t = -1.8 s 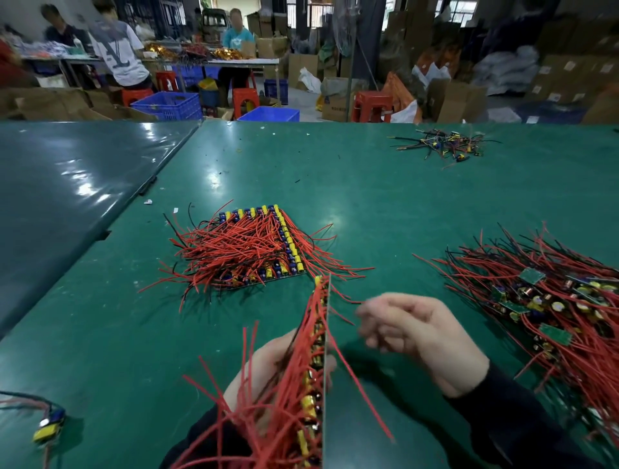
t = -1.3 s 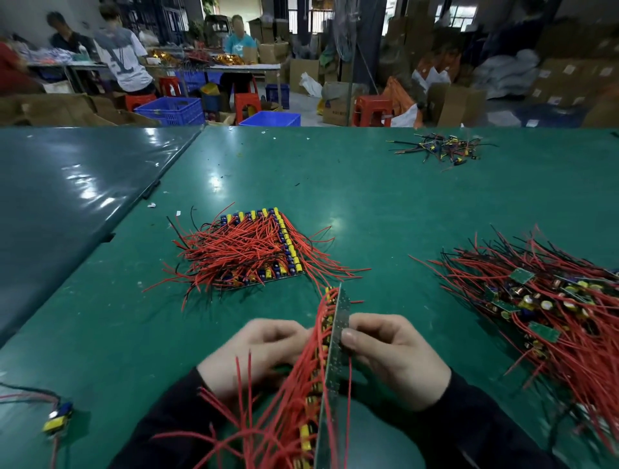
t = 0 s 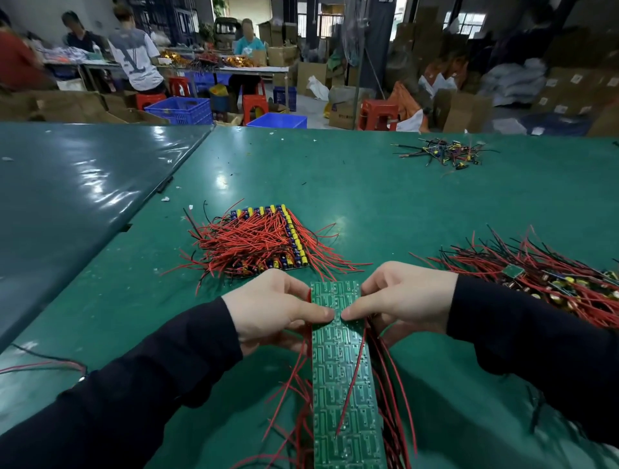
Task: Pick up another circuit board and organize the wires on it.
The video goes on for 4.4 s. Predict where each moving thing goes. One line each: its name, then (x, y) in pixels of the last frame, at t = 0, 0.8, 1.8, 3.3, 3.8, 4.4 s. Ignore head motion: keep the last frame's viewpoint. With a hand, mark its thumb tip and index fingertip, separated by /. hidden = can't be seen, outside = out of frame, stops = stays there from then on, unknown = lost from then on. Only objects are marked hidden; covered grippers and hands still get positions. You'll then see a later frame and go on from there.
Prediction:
circuit board strip with red wires: (343, 377) (334, 386) (327, 402) (326, 408) (327, 418) (316, 412)
left hand: (338, 320)/(326, 326) (322, 332)/(298, 330) (312, 351)/(296, 353) (314, 353)/(297, 355) (316, 369)/(296, 364) (312, 363)/(300, 373)
right hand: (336, 318)/(347, 320) (326, 337)/(354, 333) (321, 356)/(342, 353) (326, 348)/(333, 349) (332, 364)/(340, 367) (323, 359)/(328, 368)

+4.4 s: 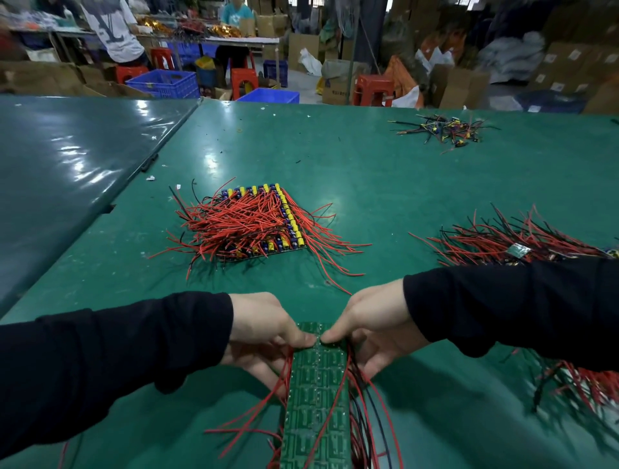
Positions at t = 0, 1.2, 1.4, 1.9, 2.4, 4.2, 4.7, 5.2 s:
circuit board strip with red wires: (317, 398) (320, 403) (321, 402) (320, 403) (314, 398) (315, 408) (314, 418) (308, 409)
left hand: (311, 349)/(300, 359) (316, 350)/(313, 357) (318, 348)/(313, 351) (311, 351)/(300, 354) (308, 346)/(305, 351) (302, 356)/(284, 356) stops
right hand: (323, 344)/(328, 353) (324, 340)/(322, 361) (327, 336)/(326, 357) (322, 340)/(328, 355) (319, 352)/(342, 355) unknown

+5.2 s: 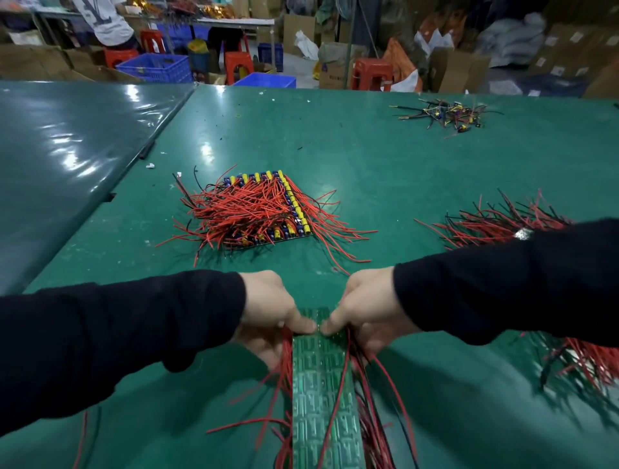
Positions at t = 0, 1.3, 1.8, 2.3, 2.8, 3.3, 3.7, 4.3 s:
circuit board strip with red wires: (324, 392) (336, 362) (336, 361) (334, 361) (338, 318) (334, 306) (335, 318) (332, 320)
left hand: (316, 337)/(300, 340) (324, 357)/(332, 343) (332, 352)/(326, 336) (318, 345)/(308, 333) (351, 231)/(345, 256) (309, 249)/(339, 262) (313, 264)/(336, 276) (306, 265)/(328, 273)
right hand: (320, 344)/(335, 343) (334, 352)/(343, 353) (321, 357)/(338, 349) (332, 323)/(355, 320) (336, 297)/(330, 288) (361, 246)/(339, 269) (336, 294)/(325, 287) (337, 289)/(322, 290)

